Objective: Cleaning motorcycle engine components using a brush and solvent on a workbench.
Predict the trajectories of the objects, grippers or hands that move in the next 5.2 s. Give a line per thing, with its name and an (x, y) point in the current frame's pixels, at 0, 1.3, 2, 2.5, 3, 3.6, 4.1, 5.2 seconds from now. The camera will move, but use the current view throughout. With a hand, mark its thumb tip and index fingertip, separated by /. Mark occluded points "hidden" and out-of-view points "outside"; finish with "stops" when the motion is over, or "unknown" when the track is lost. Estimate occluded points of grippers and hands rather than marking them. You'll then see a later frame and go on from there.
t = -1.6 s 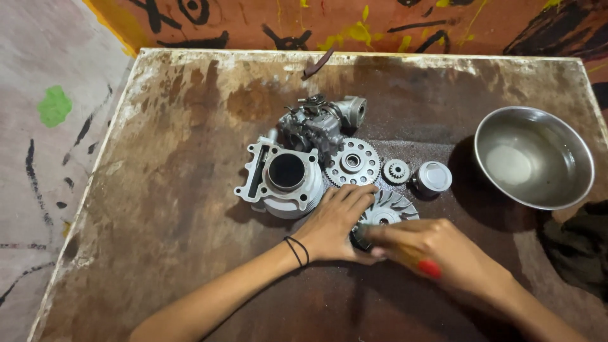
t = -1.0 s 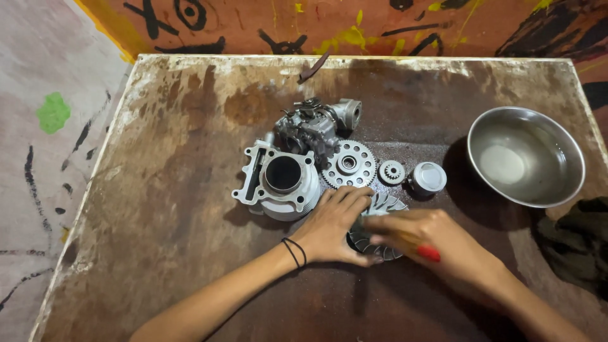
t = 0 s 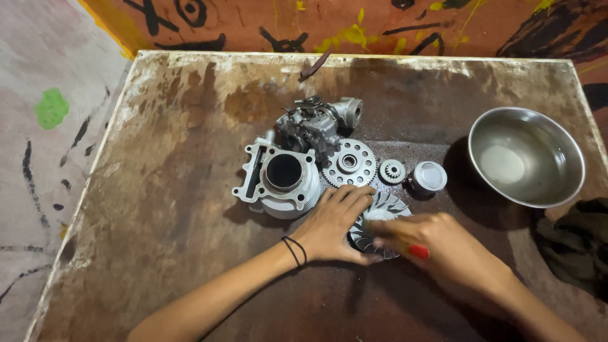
wooden brush with red-tipped handle: (396, 240) (392, 251) (393, 248) (401, 225) (399, 235) (396, 243) (395, 235) (400, 241)
right hand: (389, 248)/(371, 225) (389, 258)/(367, 233) (381, 255)/(370, 233) (386, 230)/(378, 208) (381, 246)/(373, 228) (386, 255)/(365, 231) (389, 239)/(379, 215) (387, 249)/(369, 227)

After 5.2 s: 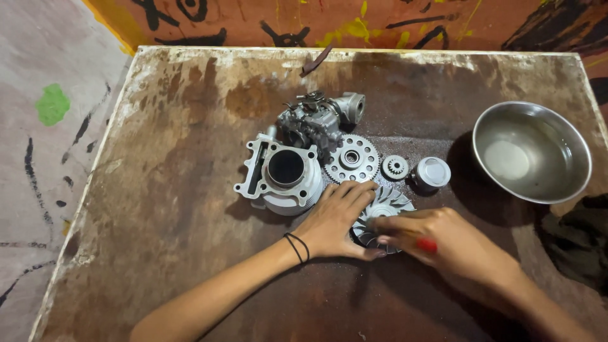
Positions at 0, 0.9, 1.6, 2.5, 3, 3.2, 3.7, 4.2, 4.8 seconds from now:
wooden brush with red-tipped handle: (402, 237) (410, 240) (413, 238) (410, 242) (419, 215) (416, 223) (412, 234) (427, 225) (428, 224)
right hand: (389, 245)/(371, 223) (402, 249)/(387, 228) (408, 250)/(400, 236) (403, 255)/(397, 239) (405, 223)/(402, 201) (403, 235)/(394, 216) (404, 246)/(393, 231) (408, 229)/(394, 217) (405, 230)/(395, 212)

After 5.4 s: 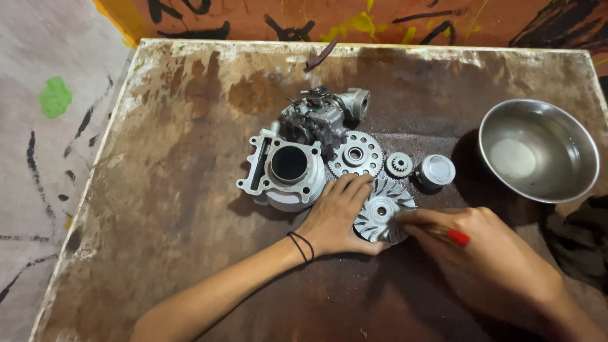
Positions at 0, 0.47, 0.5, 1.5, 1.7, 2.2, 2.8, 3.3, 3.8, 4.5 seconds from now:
wooden brush with red-tipped handle: (430, 230) (423, 238) (425, 236) (429, 234) (427, 239) (426, 223) (428, 228) (433, 234) (432, 217) (434, 234)
right hand: (415, 235)/(399, 222) (409, 244)/(389, 211) (407, 248)/(385, 213) (407, 245)/(392, 230) (415, 243)/(399, 225) (407, 232)/(402, 220) (422, 246)/(408, 232) (415, 240)/(401, 223) (420, 229)/(404, 210) (420, 238)/(400, 222)

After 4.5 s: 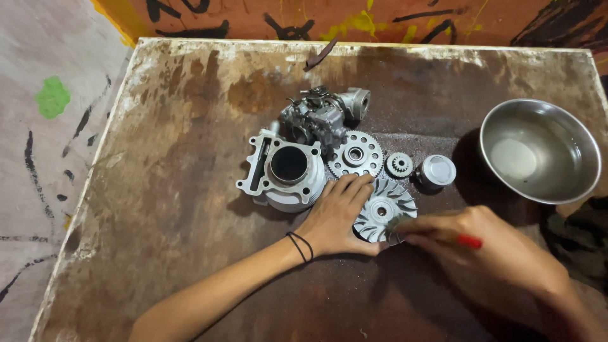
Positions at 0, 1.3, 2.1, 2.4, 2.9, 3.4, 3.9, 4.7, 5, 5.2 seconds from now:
wooden brush with red-tipped handle: (434, 236) (439, 221) (441, 228) (436, 229) (437, 227) (434, 213) (429, 230) (433, 231) (433, 223) (435, 222)
right hand: (420, 239)/(401, 223) (419, 232)/(403, 218) (419, 242)/(404, 227) (415, 244)/(400, 229) (416, 235)/(403, 217) (412, 225)/(401, 209) (418, 236)/(403, 219) (413, 231)/(403, 214) (414, 233)/(401, 210) (413, 233)/(401, 216)

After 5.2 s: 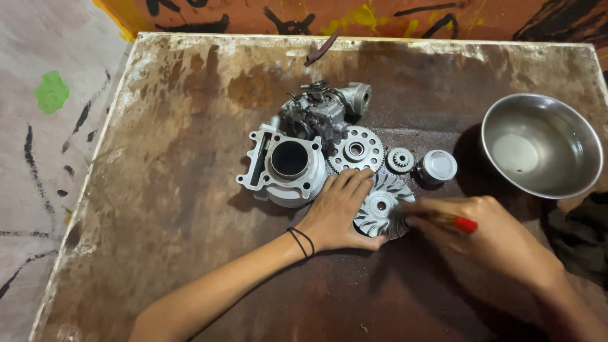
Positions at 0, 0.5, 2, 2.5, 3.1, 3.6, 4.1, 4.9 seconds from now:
wooden brush with red-tipped handle: (435, 218) (437, 228) (435, 231) (440, 217) (439, 220) (440, 219) (436, 233) (435, 223)
right hand: (413, 229)/(401, 212) (417, 235)/(401, 221) (419, 239)/(403, 228) (423, 230)/(409, 217) (422, 231)/(407, 214) (419, 234)/(402, 218) (423, 239)/(404, 222) (424, 236)/(407, 216)

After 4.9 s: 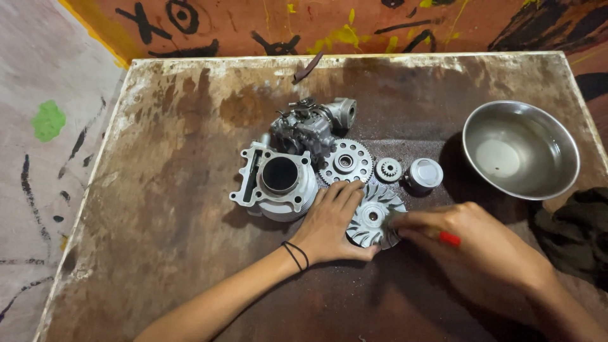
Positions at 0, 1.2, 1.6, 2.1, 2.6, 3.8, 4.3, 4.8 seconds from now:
wooden brush with red-tipped handle: (424, 231) (423, 230) (423, 244) (424, 229) (426, 230) (431, 233) (424, 236) (424, 232)

